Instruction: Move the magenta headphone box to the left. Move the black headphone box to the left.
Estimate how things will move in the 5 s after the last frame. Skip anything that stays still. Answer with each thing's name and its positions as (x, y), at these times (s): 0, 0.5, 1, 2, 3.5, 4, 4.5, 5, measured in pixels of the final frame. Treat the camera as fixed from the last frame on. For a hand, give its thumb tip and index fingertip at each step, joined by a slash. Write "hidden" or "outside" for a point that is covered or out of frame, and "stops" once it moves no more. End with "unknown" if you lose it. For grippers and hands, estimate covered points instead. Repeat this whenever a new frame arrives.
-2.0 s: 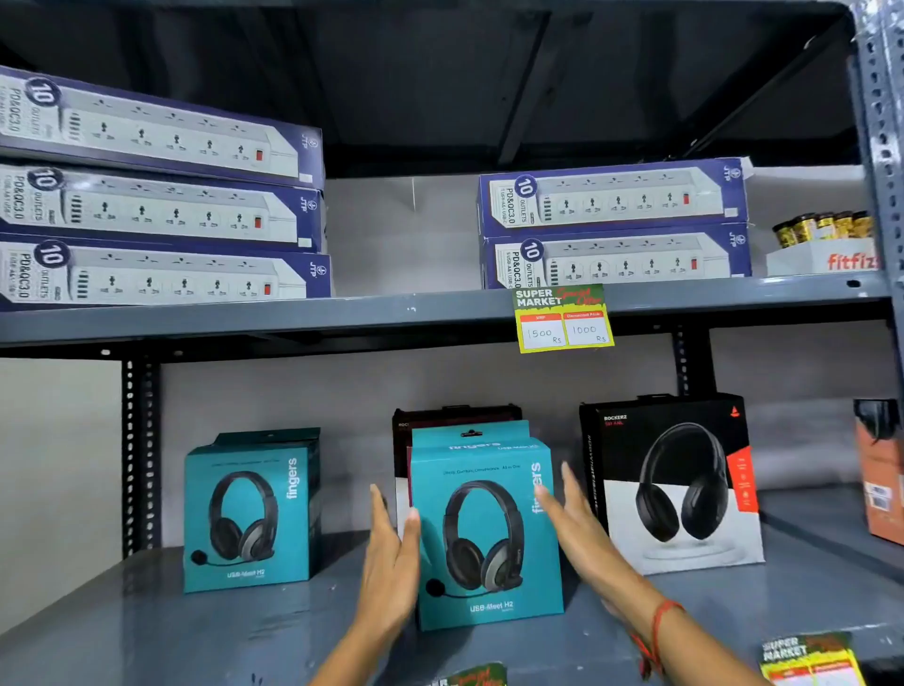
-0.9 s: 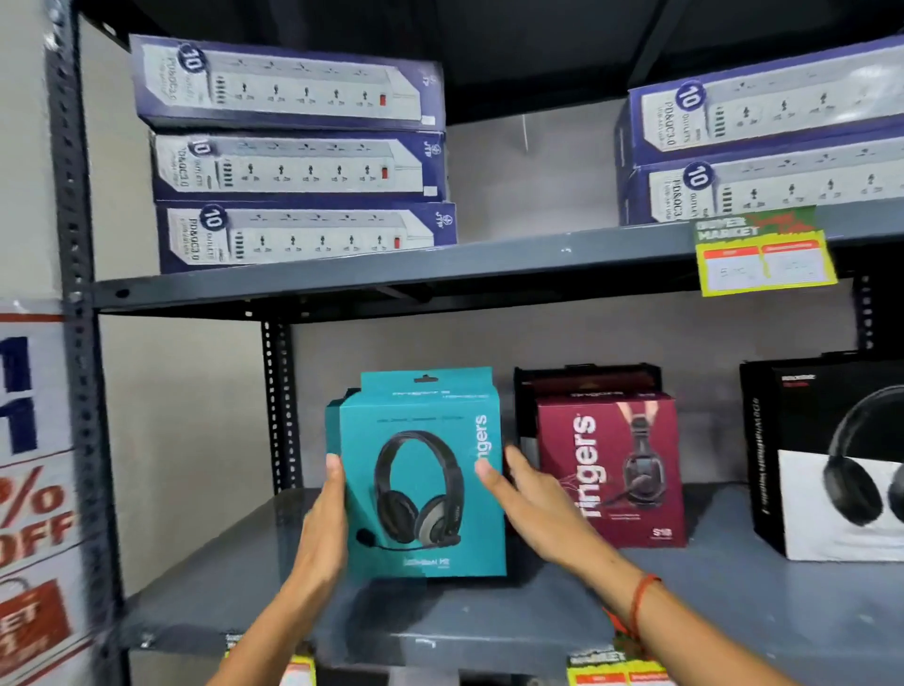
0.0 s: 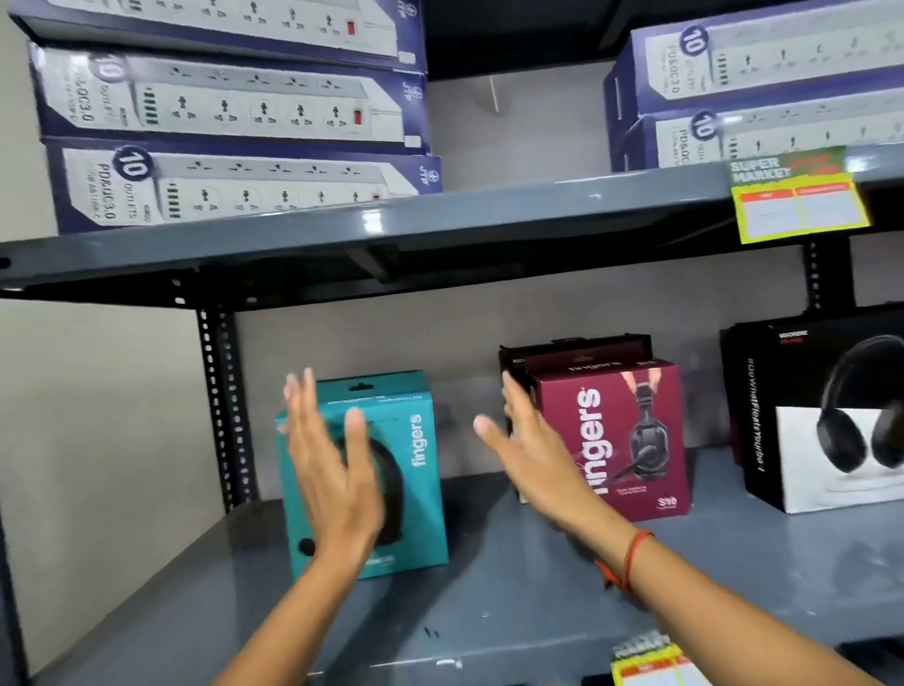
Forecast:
magenta Fingers headphone box: (613, 441) (617, 447) (619, 437) (435, 504) stops
black Rockerz headphone box: (831, 410) (831, 410) (831, 410) (831, 410) (798, 409) (625, 426) (620, 426) (660, 415)
left hand: (347, 409)/(303, 371) (559, 408)/(540, 419) (525, 381)/(537, 432) (487, 431)/(406, 372) (753, 355)/(733, 402) (563, 388)/(541, 419) (549, 400)/(525, 424) (449, 369)/(357, 342)
right hand: (475, 415)/(505, 364) (670, 407)/(686, 388) (679, 368)/(664, 411) (568, 416)/(584, 372) outside/(888, 388) (714, 393)/(688, 396) (688, 391)/(673, 379) (570, 419)/(559, 357)

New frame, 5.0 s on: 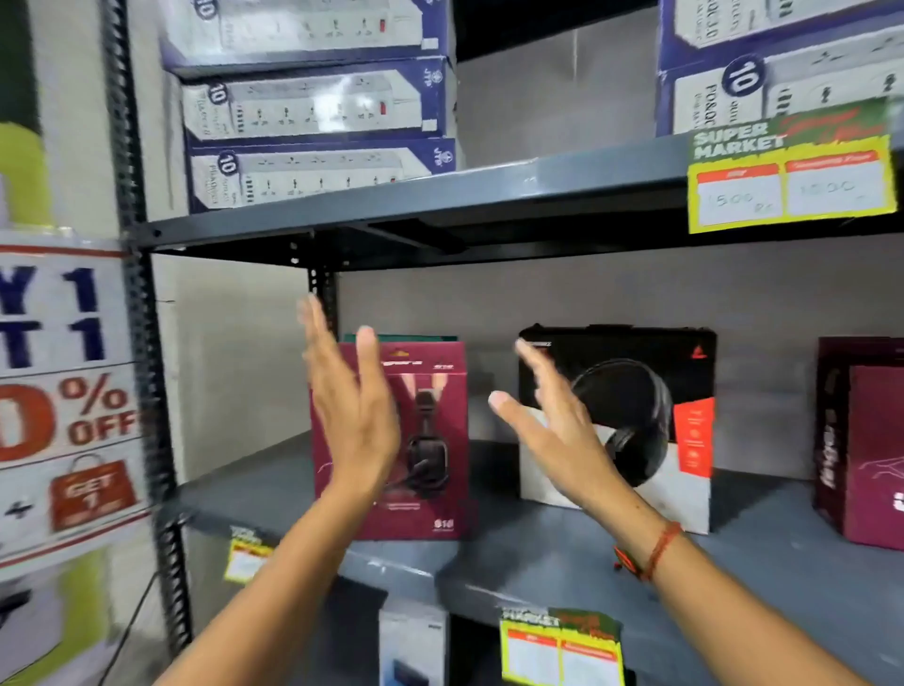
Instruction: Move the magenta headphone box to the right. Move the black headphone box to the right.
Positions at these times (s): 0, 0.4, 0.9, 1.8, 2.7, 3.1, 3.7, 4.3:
magenta Fingers headphone box: (405, 441) (397, 449) (507, 419) outside outside outside outside outside
left hand: (357, 333)/(304, 304) (310, 420)/(335, 430) (396, 380)/(450, 387) outside outside/(901, 493) outside/(827, 437) (575, 454)/(491, 378) (568, 466)/(559, 430)
right hand: (489, 396)/(519, 339) (437, 437)/(452, 425) (596, 378)/(589, 409) outside outside outside (667, 475)/(744, 385) (649, 467)/(654, 439)

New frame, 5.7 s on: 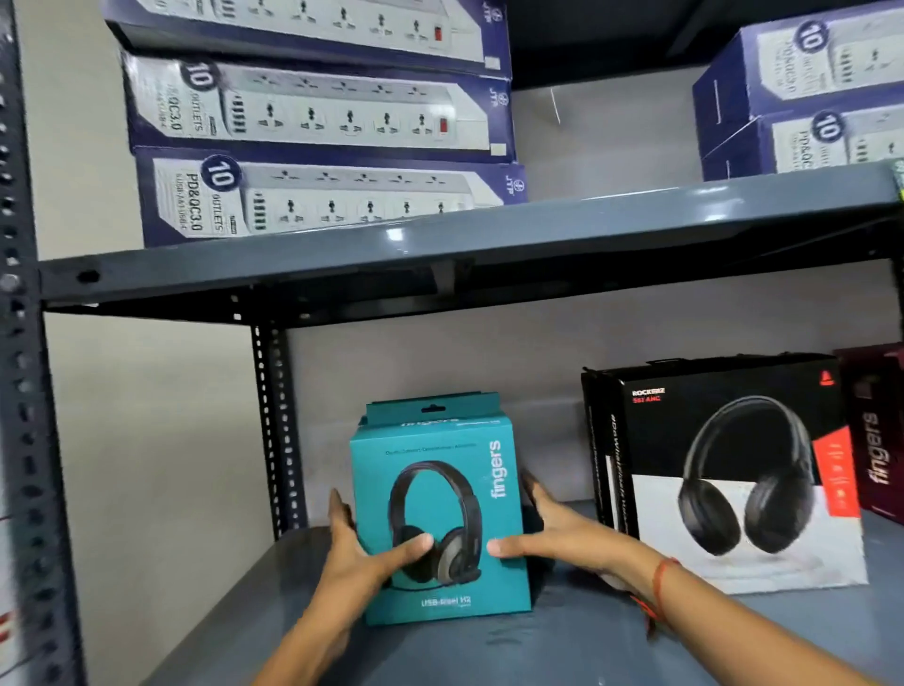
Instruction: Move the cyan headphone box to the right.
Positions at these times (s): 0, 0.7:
left hand: (438, 558)/(365, 483) (424, 609)/(399, 534)
right hand: (488, 558)/(496, 475) (468, 590)/(472, 519)

